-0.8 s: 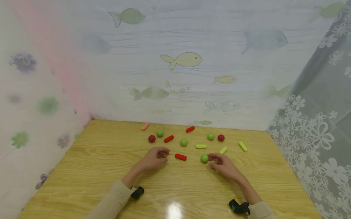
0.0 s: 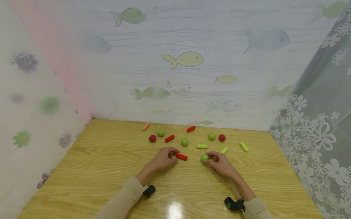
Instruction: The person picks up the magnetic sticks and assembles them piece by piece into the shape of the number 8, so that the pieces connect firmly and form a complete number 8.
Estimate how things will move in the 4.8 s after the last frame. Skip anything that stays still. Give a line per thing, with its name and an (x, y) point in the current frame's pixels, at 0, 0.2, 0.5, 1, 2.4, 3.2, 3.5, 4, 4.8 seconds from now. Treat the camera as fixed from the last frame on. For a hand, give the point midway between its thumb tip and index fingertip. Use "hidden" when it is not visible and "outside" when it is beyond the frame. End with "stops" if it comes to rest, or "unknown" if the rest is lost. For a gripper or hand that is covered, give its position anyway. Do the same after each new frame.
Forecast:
red magnetic stick: (182, 157) (182, 158) (182, 158) (181, 155) (185, 154) (186, 154) stops
green magnetic ball: (205, 158) (205, 159) (204, 158) (205, 157) (199, 154) (196, 154) (196, 154) (198, 155) (198, 156)
left hand: (177, 157) (178, 159) (178, 159) (177, 156) (180, 155) (181, 154) (182, 154) (178, 148) (184, 145)
right hand: (204, 158) (203, 158) (203, 158) (204, 156) (198, 154) (195, 153) (194, 153) (196, 154) (197, 155)

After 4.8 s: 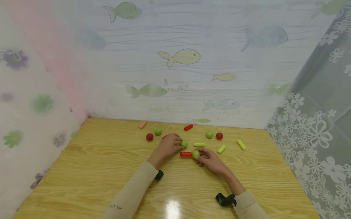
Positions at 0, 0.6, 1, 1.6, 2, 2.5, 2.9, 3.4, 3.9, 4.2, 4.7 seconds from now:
green magnetic ball: (184, 144) (192, 141) (193, 141) (180, 142) (176, 143) (176, 143) (175, 142) (173, 141) (174, 141) (173, 142) (172, 144)
yellow-green magnetic stick: (200, 145) (200, 145) (202, 142) (188, 141) (184, 143) (183, 141) (184, 141) (181, 139) (182, 141) (182, 144) (182, 144)
left hand: (182, 144) (186, 141) (194, 142) (182, 143) (177, 145) (178, 144) (179, 144) (177, 142) (179, 143) (178, 144) (174, 144)

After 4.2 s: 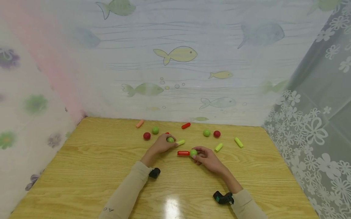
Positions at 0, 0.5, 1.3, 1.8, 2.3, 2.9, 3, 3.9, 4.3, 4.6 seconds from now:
green magnetic ball: (171, 141) (169, 143) (168, 146) (170, 149) (171, 150) stops
left hand: (175, 143) (172, 143) (169, 147) (170, 151) (171, 151) (172, 151) (172, 151) (171, 151) (170, 151) (167, 149)

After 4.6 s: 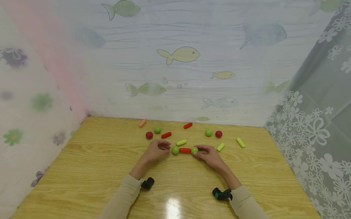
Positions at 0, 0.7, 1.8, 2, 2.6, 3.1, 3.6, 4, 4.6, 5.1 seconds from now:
red magnetic stick: (166, 135) (166, 135) (167, 136) (168, 140) (165, 142) (161, 151) (168, 156) (170, 155) stops
left hand: (169, 148) (161, 140) (164, 139) (164, 142) (161, 145) (158, 152) (165, 160) (169, 160) (169, 156) (170, 157)

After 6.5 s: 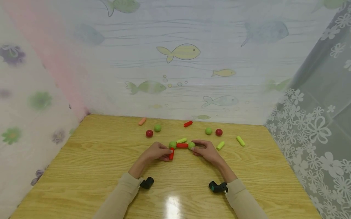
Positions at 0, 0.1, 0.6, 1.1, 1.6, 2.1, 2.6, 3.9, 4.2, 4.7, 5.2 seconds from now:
dark red magnetic ball: (219, 132) (219, 132) (219, 132) (219, 132) (219, 133) (219, 132) (203, 141) (176, 163) (175, 163) stops
right hand: (191, 145) (192, 145) (213, 133) (218, 130) (217, 131) (217, 130) (201, 141) (174, 163) (173, 162) stops

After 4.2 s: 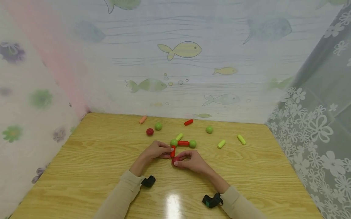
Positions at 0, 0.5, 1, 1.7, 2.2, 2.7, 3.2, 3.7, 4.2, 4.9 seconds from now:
left hand: (171, 150) (171, 149) (171, 149) (171, 149) (171, 149) (171, 149) (168, 150) (167, 139) (177, 136) (175, 136)
right hand: (174, 161) (173, 160) (172, 160) (171, 160) (172, 160) (177, 158) (195, 149) (193, 142) stops

